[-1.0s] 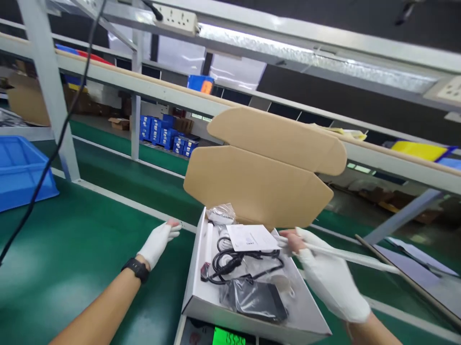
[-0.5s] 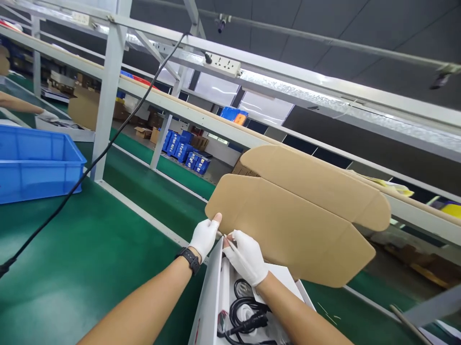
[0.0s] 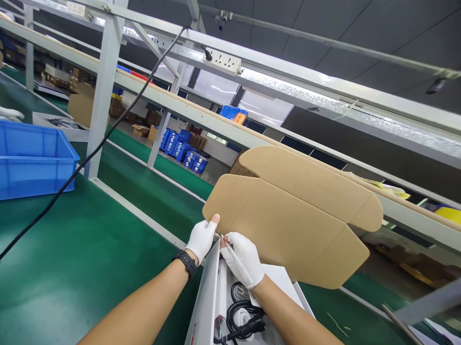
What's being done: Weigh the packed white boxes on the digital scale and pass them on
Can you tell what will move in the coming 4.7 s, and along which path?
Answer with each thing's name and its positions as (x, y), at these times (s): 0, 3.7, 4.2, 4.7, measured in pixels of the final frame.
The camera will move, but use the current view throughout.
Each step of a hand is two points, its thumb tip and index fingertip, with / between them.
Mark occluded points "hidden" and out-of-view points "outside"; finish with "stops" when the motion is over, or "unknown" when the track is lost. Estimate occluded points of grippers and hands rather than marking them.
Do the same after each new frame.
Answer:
white box with brown lid and cables: (249, 307) hidden hidden outside
left hand: (217, 214)/(214, 231) (141, 256)/(133, 267) (143, 246)/(137, 251) (146, 248)/(138, 253)

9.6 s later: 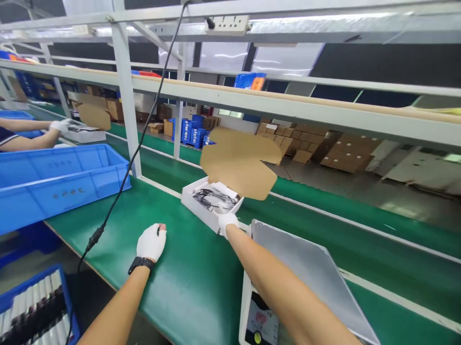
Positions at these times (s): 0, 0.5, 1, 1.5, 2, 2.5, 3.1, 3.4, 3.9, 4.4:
white box with brown lid and cables: hidden (176, 270) (290, 276) (317, 277) (317, 277) (317, 277) (296, 264) stops
thin white stick: hidden hidden hidden hidden hidden outside (261, 206) stops

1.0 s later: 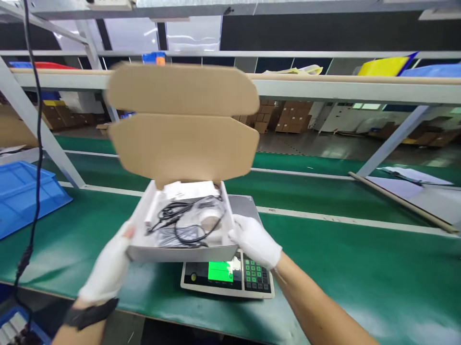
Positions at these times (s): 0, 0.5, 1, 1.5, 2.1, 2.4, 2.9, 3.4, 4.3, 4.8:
white box with brown lid and cables: (186, 222) (223, 218) (223, 218) (223, 218) (212, 214) (212, 214) (212, 214) (213, 213) (225, 211) (339, 288)
thin white stick: hidden hidden hidden (286, 174) (185, 179) (183, 178) (183, 177) (183, 178) hidden hidden
left hand: (129, 227)/(135, 216) (163, 228)/(165, 235) (163, 230)/(165, 237) (155, 209)/(159, 214) (170, 164)/(178, 175) stops
right hand: (230, 231)/(228, 232) (287, 251)/(287, 250) (281, 253)/(277, 251) (251, 162)/(254, 168) (183, 178)/(187, 181) (181, 176)/(185, 180) (181, 175)/(186, 181) (181, 175)/(187, 181) (305, 231)/(295, 224) outside

